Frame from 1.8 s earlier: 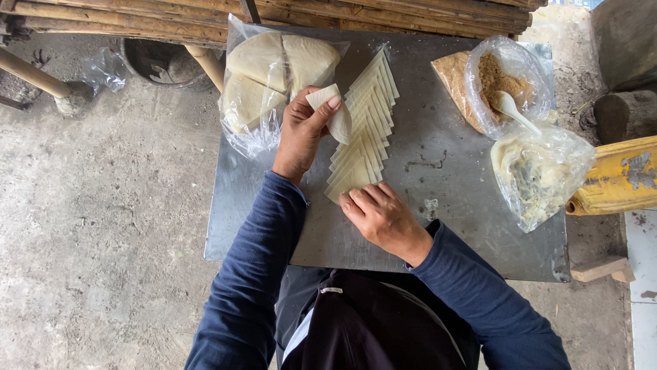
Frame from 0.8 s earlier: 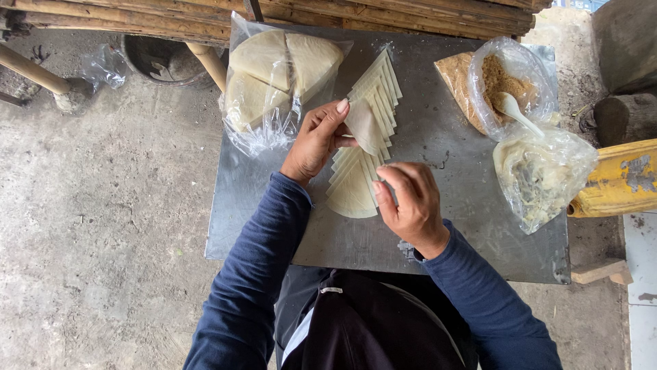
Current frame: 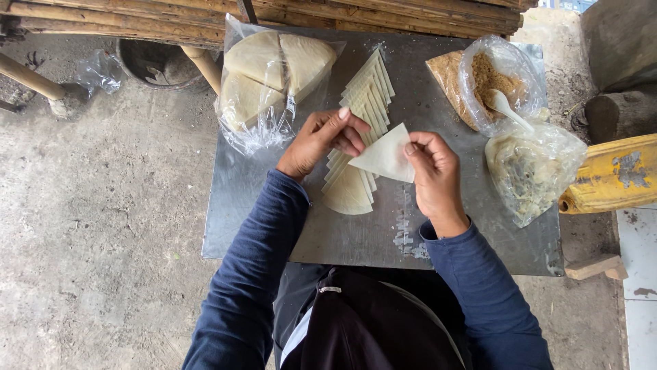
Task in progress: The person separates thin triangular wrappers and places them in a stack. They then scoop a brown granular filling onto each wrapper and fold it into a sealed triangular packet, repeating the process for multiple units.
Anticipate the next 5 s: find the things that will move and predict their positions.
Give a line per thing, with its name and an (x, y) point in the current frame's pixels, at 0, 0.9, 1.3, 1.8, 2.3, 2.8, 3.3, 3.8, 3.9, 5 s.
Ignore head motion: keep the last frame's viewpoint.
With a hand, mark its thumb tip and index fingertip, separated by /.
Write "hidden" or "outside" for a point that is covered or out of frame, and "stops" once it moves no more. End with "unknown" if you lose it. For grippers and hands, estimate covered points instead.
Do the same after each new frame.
thin triangular wrapper: (388, 155) (348, 195) (346, 194) (346, 201) stops
left hand: (345, 107)/(364, 130) (332, 97)/(345, 108) (347, 116)/(347, 110) (334, 168)/(333, 139) (335, 166)/(331, 137) (339, 165)/(334, 138) (339, 165)/(336, 138) (340, 164)/(335, 137) (339, 164)/(335, 137) (334, 165)/(329, 137)
right hand: (407, 144)/(406, 138) (341, 217)/(337, 205) (339, 220)/(335, 211) (330, 234)/(332, 217) (401, 212)/(397, 198) (545, 189)/(532, 167) (531, 183)/(522, 157) (524, 179)/(510, 160) (533, 178)/(518, 166) (370, 200)/(354, 175)

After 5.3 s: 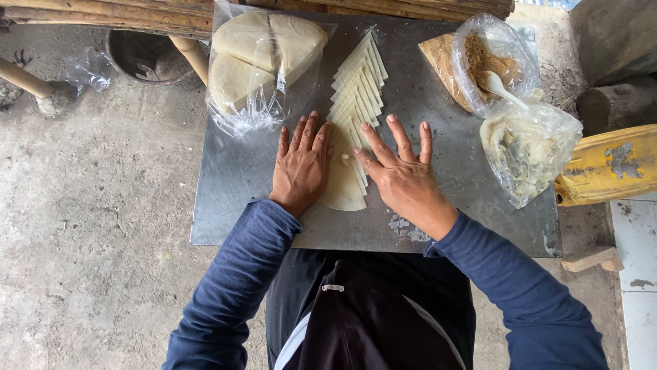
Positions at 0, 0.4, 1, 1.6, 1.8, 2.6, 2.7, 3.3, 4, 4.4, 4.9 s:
left hand: (329, 149)/(323, 122) (329, 149)/(324, 122) (328, 151)/(333, 123) (331, 128)/(328, 103) (338, 131)/(338, 101) (337, 130)/(336, 98) (337, 129)/(336, 98) (338, 128)/(338, 98) stops
right hand: (378, 168)/(358, 155) (378, 168)/(347, 162) (377, 142)/(345, 131) (375, 132)/(352, 127) (377, 132)/(354, 122) (362, 144)/(353, 120) (366, 139)/(357, 118) (364, 125)/(355, 107) (484, 169)/(465, 147) (528, 169)/(509, 141) (541, 161)/(520, 153)

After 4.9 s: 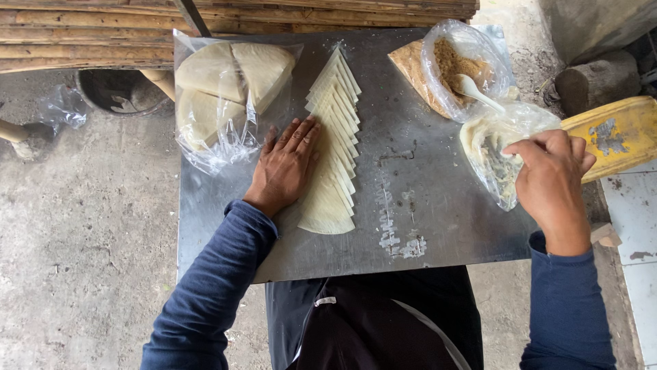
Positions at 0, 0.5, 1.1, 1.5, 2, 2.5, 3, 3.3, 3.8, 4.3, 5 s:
left hand: (317, 154)/(317, 124) (316, 150)/(317, 124) (317, 133)/(310, 105) (317, 131)/(313, 102) (318, 132)/(317, 100) (321, 133)/(320, 102) stops
right hand: (527, 162)/(505, 156) (366, 147)/(335, 127) (364, 123)/(336, 107) (358, 138)/(334, 132) (370, 107)/(332, 98) (350, 89)/(330, 94) (340, 80)/(336, 81) (353, 107)/(343, 85) (351, 114)/(338, 91) (344, 101)/(332, 74) (348, 86)/(339, 69)

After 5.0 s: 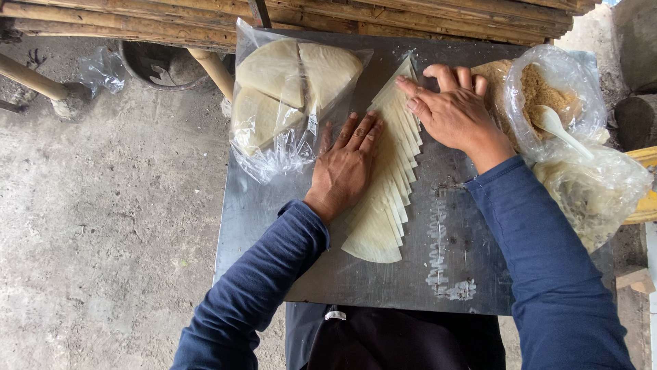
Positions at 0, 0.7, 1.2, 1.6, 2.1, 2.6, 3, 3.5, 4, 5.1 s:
left hand: (373, 152)/(378, 120) (380, 120)/(384, 98) (375, 121)/(379, 97) (375, 121)/(379, 99) (373, 120)/(378, 96) stops
right hand: (410, 104)/(401, 83) (409, 101)/(399, 78) (435, 63)/(422, 57) (415, 75)/(405, 68) (413, 96)/(405, 78) (416, 83)/(416, 66) (408, 91)/(418, 71) (431, 88)/(402, 67) (428, 74)/(406, 62) (440, 151)/(434, 143)

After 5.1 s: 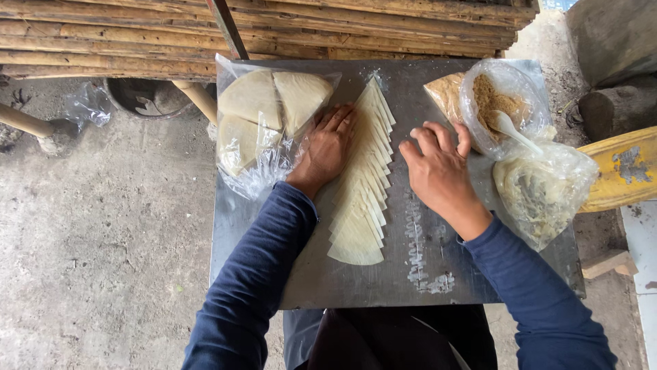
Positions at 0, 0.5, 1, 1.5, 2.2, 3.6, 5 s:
thin triangular wrapper: (355, 243) (355, 243) (355, 239) (359, 250) (355, 247) (419, 229) (415, 228)
left hand: (351, 132)/(353, 109) (346, 128)/(348, 107) (327, 244)/(327, 220) (335, 262)/(331, 241) (343, 250)/(338, 245) (400, 233)/(391, 227) (395, 236)/(386, 232)
right hand: (413, 156)/(406, 149) (384, 238)/(385, 222) (362, 261)/(349, 256) (365, 244)/(360, 224) (359, 247)/(355, 237) (519, 159)/(533, 141) (538, 152)/(531, 152)

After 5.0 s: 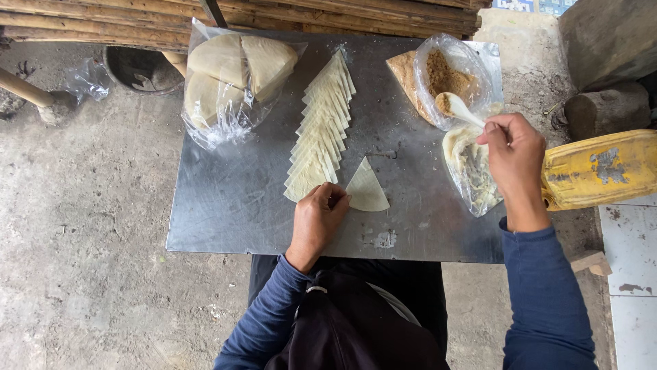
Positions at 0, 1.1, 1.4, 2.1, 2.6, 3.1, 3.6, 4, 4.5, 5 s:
white plastic spoon: (462, 112) (379, 198) (459, 132) (450, 98) stops
left hand: (348, 198)/(341, 195) (344, 201)/(339, 195) (343, 201)/(338, 191) (351, 201)/(351, 193) (357, 205)/(355, 197) stops
right hand: (489, 126)/(483, 127) (410, 215)/(406, 209) (487, 158)/(487, 155) (389, 215)/(385, 202) (382, 212)/(381, 202) (385, 202)/(383, 196) (373, 203)/(367, 197) (367, 208)/(369, 198) (370, 210)/(368, 199) (373, 207)/(368, 199)

